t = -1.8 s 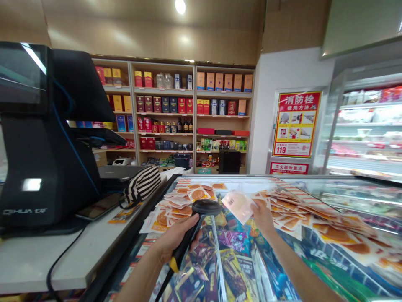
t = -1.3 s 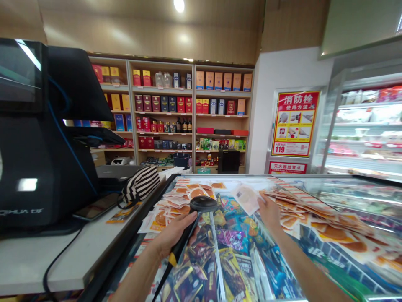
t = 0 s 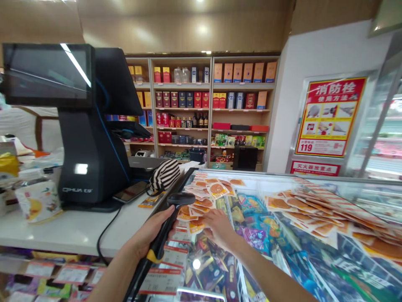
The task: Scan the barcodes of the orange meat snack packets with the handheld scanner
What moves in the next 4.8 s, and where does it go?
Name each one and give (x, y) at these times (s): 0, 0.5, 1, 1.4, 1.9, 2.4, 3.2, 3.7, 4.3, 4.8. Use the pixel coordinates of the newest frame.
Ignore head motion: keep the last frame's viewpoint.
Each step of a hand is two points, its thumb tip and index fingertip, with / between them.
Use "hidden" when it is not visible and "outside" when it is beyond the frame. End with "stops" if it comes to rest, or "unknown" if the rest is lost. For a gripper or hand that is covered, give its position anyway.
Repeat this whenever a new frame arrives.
black and yellow handheld barcode scanner: (170, 218) (193, 216) (221, 221) (221, 214) (212, 207) (206, 206) (174, 210) (187, 208) (220, 219) (225, 220)
orange meat snack packet: (198, 225) (243, 200) (264, 196) (271, 196) (314, 186) (301, 202) hidden hidden hidden hidden
orange meat snack packet: (217, 190) (217, 190) (217, 190) (217, 190) (217, 190) (217, 190) (217, 190) (234, 192) (260, 196) (269, 197)
left hand: (175, 207)/(179, 218) (195, 207)/(198, 220) (222, 211)/(225, 226) (226, 205)/(228, 216) (215, 198)/(219, 208) (209, 198)/(212, 213) (178, 199)/(181, 211) (192, 197)/(194, 209) (221, 209)/(224, 223) (227, 210)/(230, 221)
right hand: (205, 230)/(202, 226) (257, 200)/(253, 199) (277, 199)/(274, 198) (284, 200)/(279, 199) (323, 194)/(319, 190) (308, 209)/(304, 205) (228, 198)/(225, 192) unknown

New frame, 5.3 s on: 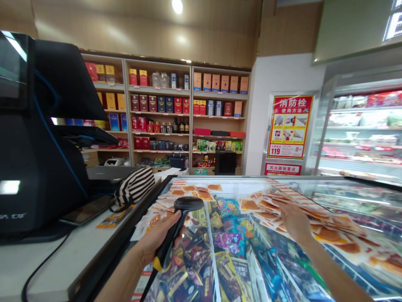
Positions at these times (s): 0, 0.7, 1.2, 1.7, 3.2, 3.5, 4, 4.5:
black and yellow handheld barcode scanner: (178, 222) (163, 218) (164, 214) (164, 218) (194, 228) (195, 230) (183, 229) (162, 238)
orange meat snack packet: (214, 187) (214, 187) (210, 197) (204, 208) (241, 199) (276, 207) (283, 223) hidden
orange meat snack packet: hidden (201, 193) (201, 193) (192, 214) (207, 227) (207, 227) (207, 227) (199, 233)
orange meat snack packet: hidden hidden hidden (196, 226) (202, 238) stops
left hand: (181, 211)/(184, 223) (165, 208)/(167, 223) (166, 208)/(168, 221) (168, 206)/(171, 223) (198, 216)/(200, 231) (200, 216)/(200, 233) (187, 218)/(187, 230) (167, 224)/(170, 235)
right hand: (282, 208)/(274, 201) (220, 186)/(222, 183) unknown

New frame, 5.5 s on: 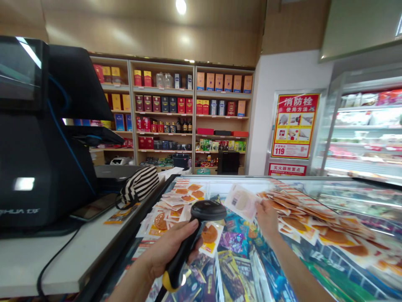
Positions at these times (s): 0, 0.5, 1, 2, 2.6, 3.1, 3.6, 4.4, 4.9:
black and yellow handheld barcode scanner: (194, 234) (203, 226) (196, 215) (165, 230) (183, 229) (197, 233) (194, 226) (179, 229) (166, 232)
orange meat snack packet: (242, 202) (271, 198) (287, 225) (288, 222) (288, 222) (288, 222) (288, 222) hidden hidden
orange meat snack packet: (209, 237) (209, 237) (209, 237) (201, 240) (237, 202) (245, 200) (286, 201) (286, 220) (289, 222)
left hand: (197, 220)/(199, 239) (207, 216)/(209, 229) (201, 204)/(202, 216) (169, 219)/(174, 227) (187, 217)/(189, 233) (201, 221)/(207, 232) (197, 213)/(201, 226) (183, 216)/(186, 230) (168, 220)/(174, 230)
right hand: (257, 203)/(254, 206) (285, 202)/(282, 200) (301, 238)/(288, 225) (202, 261)/(201, 234) (251, 204)/(249, 202) (259, 206)/(254, 202) (299, 215)/(296, 211) (296, 232)/(285, 222) (212, 226)/(211, 213)

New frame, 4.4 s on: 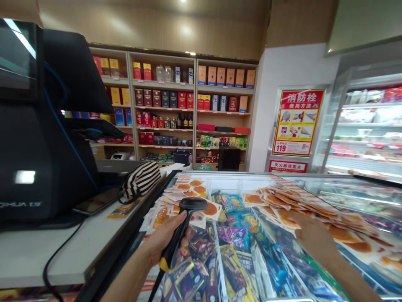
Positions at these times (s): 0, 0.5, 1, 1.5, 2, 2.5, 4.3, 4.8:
black and yellow handheld barcode scanner: (183, 224) (169, 227) (179, 228) (199, 233) (191, 227) (166, 226) (188, 227) (189, 227)
orange meat snack packet: (211, 209) (208, 209) (226, 202) (238, 200) (240, 204) (252, 213) hidden hidden
orange meat snack packet: (198, 219) (198, 219) (198, 219) (198, 219) (198, 219) (198, 219) hidden (240, 196)
left hand: (187, 211)/(190, 224) (172, 214)/(177, 224) (183, 214)/(186, 227) (202, 221)/(205, 234) (196, 214)/(200, 227) (170, 213)/(173, 228) (190, 214)/(196, 227) (190, 214)/(195, 228)
right hand: (298, 227)/(287, 218) (215, 220)/(213, 208) (242, 199)/(237, 198) (249, 203)/(244, 205) (252, 207)/(248, 206) (264, 219)/(260, 219) unknown

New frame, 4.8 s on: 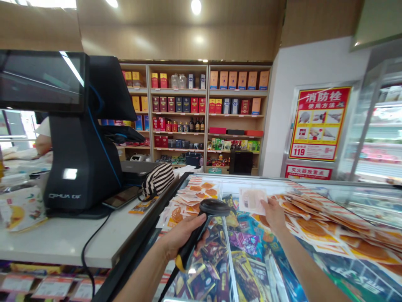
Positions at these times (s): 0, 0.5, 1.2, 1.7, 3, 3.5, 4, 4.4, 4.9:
black and yellow handheld barcode scanner: (202, 226) (176, 220) (156, 228) (170, 229) (179, 216) (180, 213) (181, 207) (183, 213) (177, 219)
orange meat snack packet: (253, 200) (265, 215) (265, 216) (265, 216) hidden hidden hidden hidden hidden
orange meat snack packet: hidden (199, 209) (197, 209) (216, 204) (264, 213) stops
orange meat snack packet: hidden hidden hidden hidden (205, 185) (205, 185) (206, 186) (213, 200) (226, 198)
orange meat snack packet: hidden hidden hidden hidden (205, 191) (205, 191) (205, 191) (214, 213) (218, 224)
left hand: (204, 214)/(208, 228) (179, 209)/(183, 221) (161, 217)/(162, 234) (174, 216)/(176, 231) (182, 206)/(186, 217) (183, 202)/(186, 214) (181, 200)/(186, 211) (185, 203)/(188, 215) (181, 207)/(184, 220)
right hand: (262, 200)/(262, 201) (270, 222)/(268, 217) (207, 217)/(206, 211) (232, 202)/(229, 203) (274, 217)/(270, 215) (218, 200)/(217, 192) (205, 189)/(204, 186) (212, 208)/(212, 203) (233, 198)/(230, 200)

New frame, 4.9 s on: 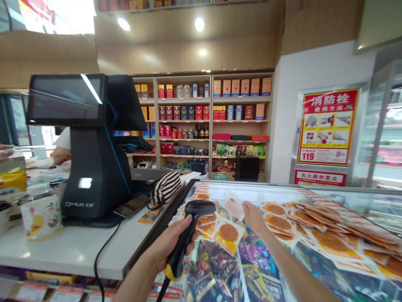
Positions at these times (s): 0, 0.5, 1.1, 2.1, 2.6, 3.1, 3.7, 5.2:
black and yellow handheld barcode scanner: (188, 229) (211, 233) (219, 225) (194, 227) (187, 232) (191, 231) (198, 234) (177, 232)
orange meat snack packet: (235, 206) (253, 210) (256, 208) (268, 216) (274, 220) (274, 220) hidden hidden
orange meat snack packet: (228, 234) (228, 234) (228, 234) (228, 234) (228, 234) (227, 233) (255, 214) hidden
left hand: (192, 216)/(195, 230) (214, 218)/(218, 232) (222, 211)/(226, 222) (198, 214)/(200, 227) (192, 219)/(193, 231) (196, 218)/(197, 232) (201, 221)/(204, 235) (182, 219)/(183, 236)
right hand: (242, 207)/(238, 209) (262, 212)/(259, 214) (265, 209)/(260, 212) unknown

